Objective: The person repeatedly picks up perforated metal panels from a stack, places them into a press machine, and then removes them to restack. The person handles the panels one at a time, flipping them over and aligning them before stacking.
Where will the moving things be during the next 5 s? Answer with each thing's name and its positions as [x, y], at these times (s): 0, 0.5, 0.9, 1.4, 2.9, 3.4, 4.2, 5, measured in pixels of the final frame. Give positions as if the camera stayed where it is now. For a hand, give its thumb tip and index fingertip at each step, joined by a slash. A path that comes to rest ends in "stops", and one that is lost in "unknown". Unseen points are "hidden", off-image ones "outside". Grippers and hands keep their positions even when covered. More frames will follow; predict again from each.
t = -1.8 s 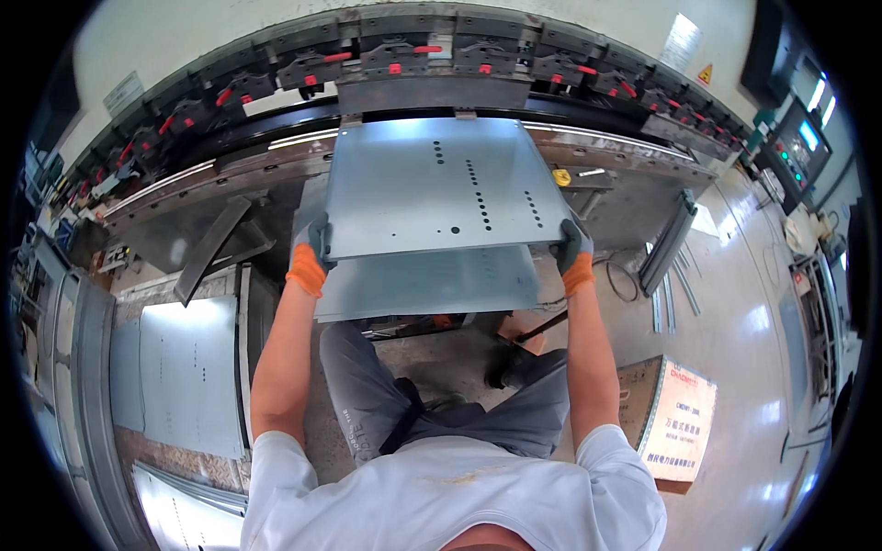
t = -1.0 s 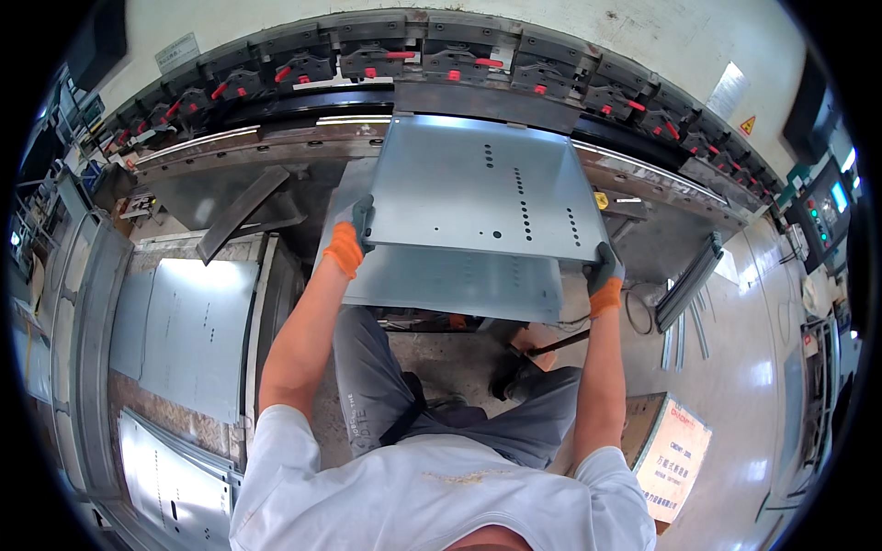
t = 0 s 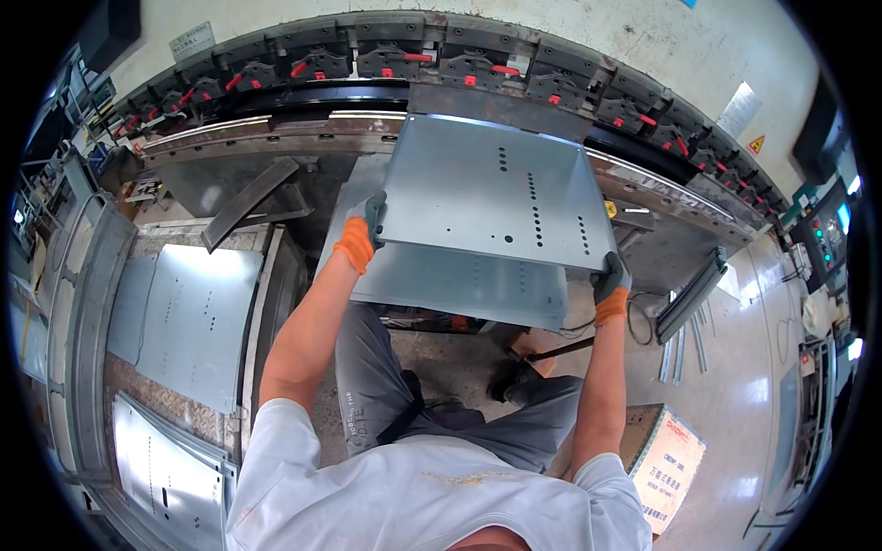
perforated steel panel: [498, 190] [505, 154] [538, 122] [579, 130] [543, 156] [303, 225] [154, 483] [167, 474]
perforated steel panel: [462, 280] [462, 280] [462, 280] [462, 280] [462, 280] [462, 280] [462, 280] [438, 237]
left hand: [383, 195]/[385, 206] [360, 120]/[387, 136] [341, 89]/[366, 96] [552, 128]/[555, 84] [521, 157]/[524, 134] [278, 142]/[252, 114] [158, 468]/[144, 474] [410, 276]/[392, 234]
right hand: [611, 253]/[608, 245] [655, 233]/[633, 221] [598, 296]/[583, 285] [529, 367]/[519, 359] [522, 369]/[513, 366] [509, 362]/[498, 359] [473, 387]/[473, 381] [486, 354]/[476, 351]

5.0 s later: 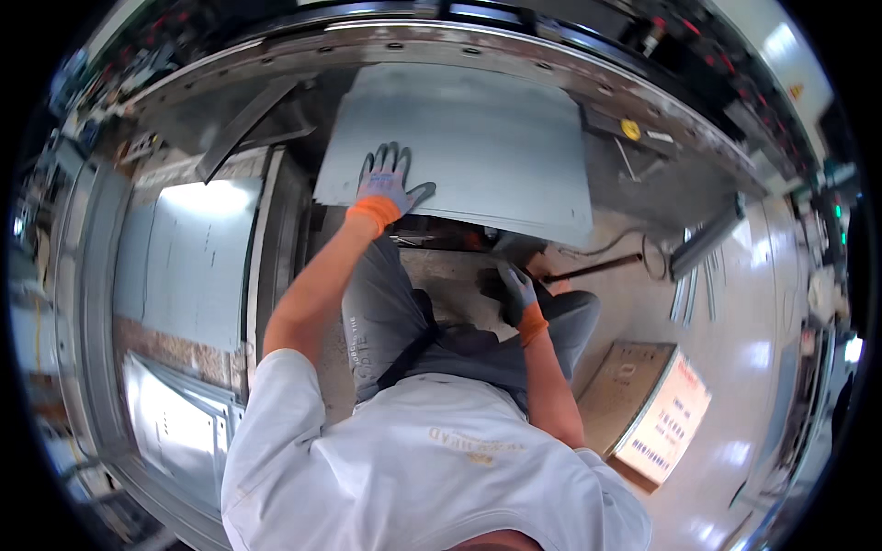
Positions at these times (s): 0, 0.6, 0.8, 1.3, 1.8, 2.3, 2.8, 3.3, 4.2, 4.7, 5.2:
perforated steel panel: [462, 145] [507, 191] [534, 219] [493, 140] [505, 120] [505, 119] [507, 124] [505, 122] [563, 3] outside outside
left hand: [430, 183]/[411, 138] [438, 231]/[421, 197] [393, 209]/[415, 208] [409, 213]/[415, 196] [468, 171]/[481, 171] [470, 170]/[482, 169] [471, 174]/[478, 172] [472, 177]/[480, 177] outside outside outside
right hand: [508, 274]/[497, 269] [527, 277]/[530, 265] [580, 306]/[582, 286] [617, 219]/[601, 205] [654, 222]/[622, 193] [615, 229]/[609, 216] [614, 230]/[606, 216] [613, 231]/[609, 219] [619, 266]/[604, 242] [611, 271]/[597, 251] [597, 268]/[584, 249]

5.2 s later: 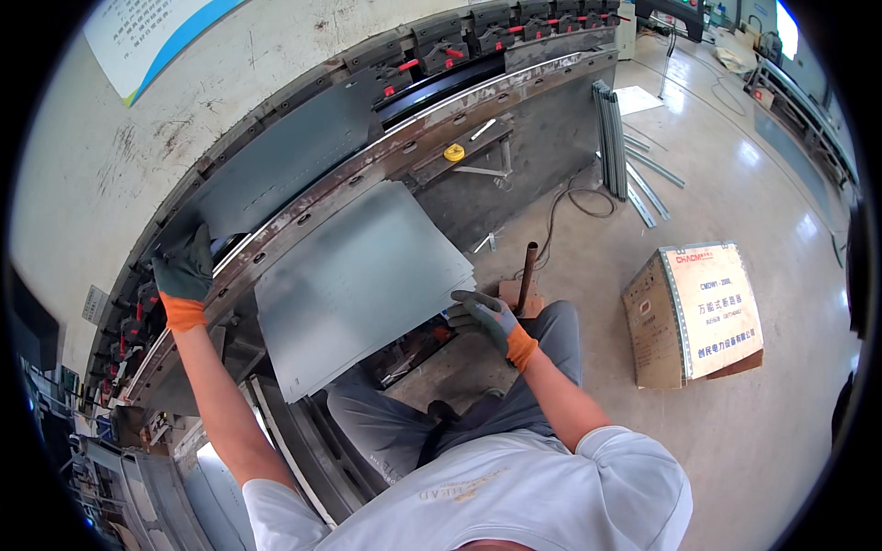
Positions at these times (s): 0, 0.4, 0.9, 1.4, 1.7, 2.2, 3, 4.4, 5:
perforated steel panel: [276, 163] [278, 162] [324, 225] [425, 223] [396, 236] [320, 266] [325, 250] [330, 238] [331, 238]
left hand: [158, 244]/[187, 223] [159, 246]/[185, 225] [240, 307]/[241, 291] [348, 274]/[369, 258] [327, 305]/[332, 292] [290, 347]/[293, 332] [300, 320]/[307, 304] [301, 312]/[306, 302] [302, 311]/[309, 301]
right hand: [471, 302]/[456, 295] [470, 306]/[456, 300] [446, 332]/[437, 309] [501, 313]/[500, 293] [533, 291]/[523, 267] [459, 238]/[449, 226] [449, 219]/[436, 212] [451, 206]/[445, 199] [453, 205]/[447, 197]

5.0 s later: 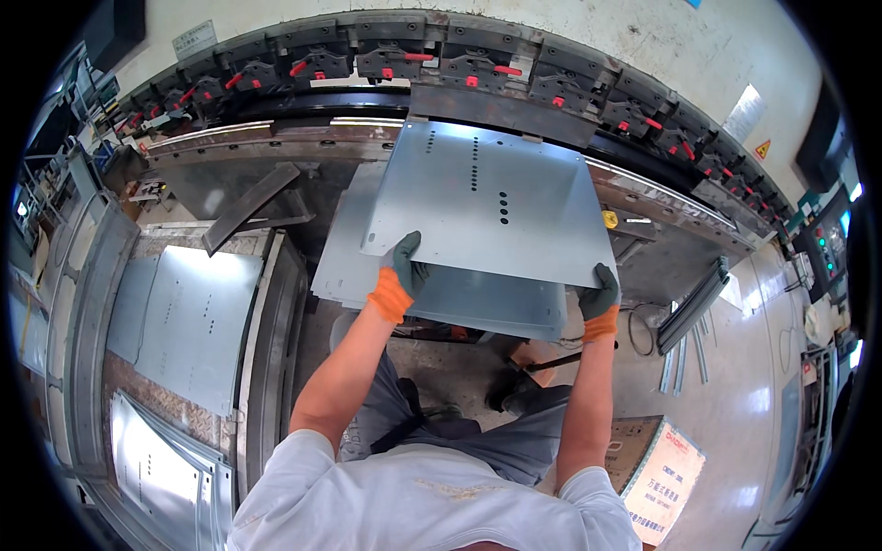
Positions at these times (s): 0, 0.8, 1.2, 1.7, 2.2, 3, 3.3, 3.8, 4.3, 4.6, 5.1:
perforated steel panel: [493, 200] [499, 192] [561, 128] [539, 127] [542, 128] [529, 196] [567, 250] [548, 269] [468, 227] [477, 216] [469, 226]
left hand: [414, 234]/[424, 230] [412, 205]/[430, 200] [407, 69]/[447, 89] [360, 88]/[404, 98] [379, 104]/[410, 93] [380, 185]/[401, 180] [498, 281]/[522, 289] [433, 275]/[441, 262] [384, 299]/[384, 288] [400, 276]/[408, 270] [406, 272]/[417, 268]
right hand: [600, 267]/[598, 255] [621, 275]/[594, 260] [578, 366]/[559, 354] [546, 372]/[532, 367] [531, 378]/[518, 372] [508, 386]/[501, 372] [527, 358]/[547, 336] [574, 398]/[586, 376] [566, 331]/[559, 313] [581, 303]/[571, 290] [591, 294]/[579, 282]

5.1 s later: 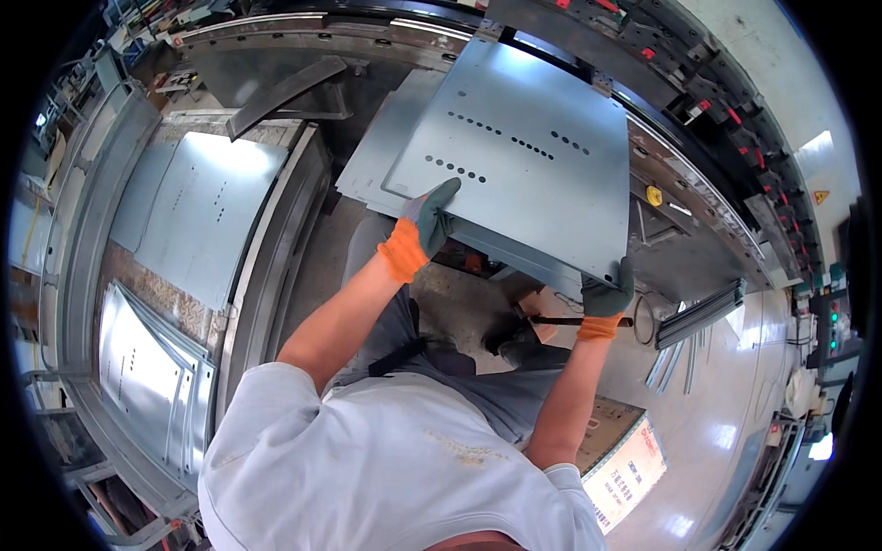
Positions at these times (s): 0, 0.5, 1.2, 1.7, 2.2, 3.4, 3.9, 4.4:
perforated steel panel: [524, 154] [524, 151] [526, 151] [601, 64] [614, 56] [615, 69] [598, 204] [611, 224]
left hand: [447, 185]/[458, 183] [449, 189]/[458, 184] [452, 181]/[460, 179] [503, 9]/[522, 30] outside/[517, 18] outside [518, 223]/[534, 229] [491, 152]/[500, 156]
right hand: [626, 263]/[617, 247] [624, 264]/[616, 250] [637, 263]/[621, 245] [642, 297]/[612, 266] [618, 298]/[590, 274] [587, 287]/[561, 267] [550, 328]/[567, 289] [605, 354]/[608, 342]

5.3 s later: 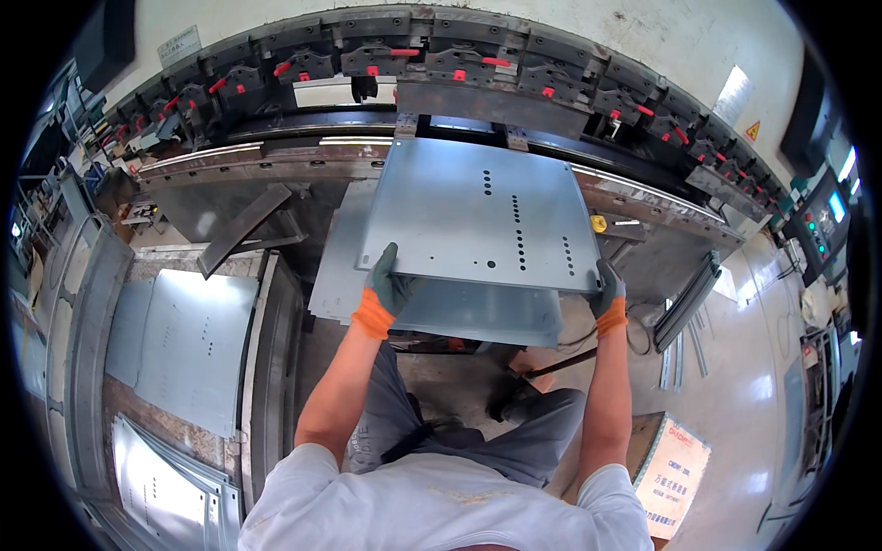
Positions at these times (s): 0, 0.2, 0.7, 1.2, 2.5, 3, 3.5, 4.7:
perforated steel panel: [482, 211] [484, 210] [485, 209] [483, 208] [486, 208] [514, 141] [535, 142] [519, 158]
left hand: [393, 246]/[410, 242] [398, 245]/[415, 242] [398, 245]/[415, 242] [401, 246]/[418, 244] [397, 227]/[423, 223] [430, 123]/[435, 128] [504, 144]/[508, 97] [489, 148]/[498, 136]
right hand: [602, 262]/[596, 254] [601, 259]/[597, 251] [602, 259]/[599, 253] [605, 260]/[601, 254] [629, 247]/[612, 245] [629, 340]/[606, 331] [539, 386]/[526, 386] [522, 396]/[514, 392]

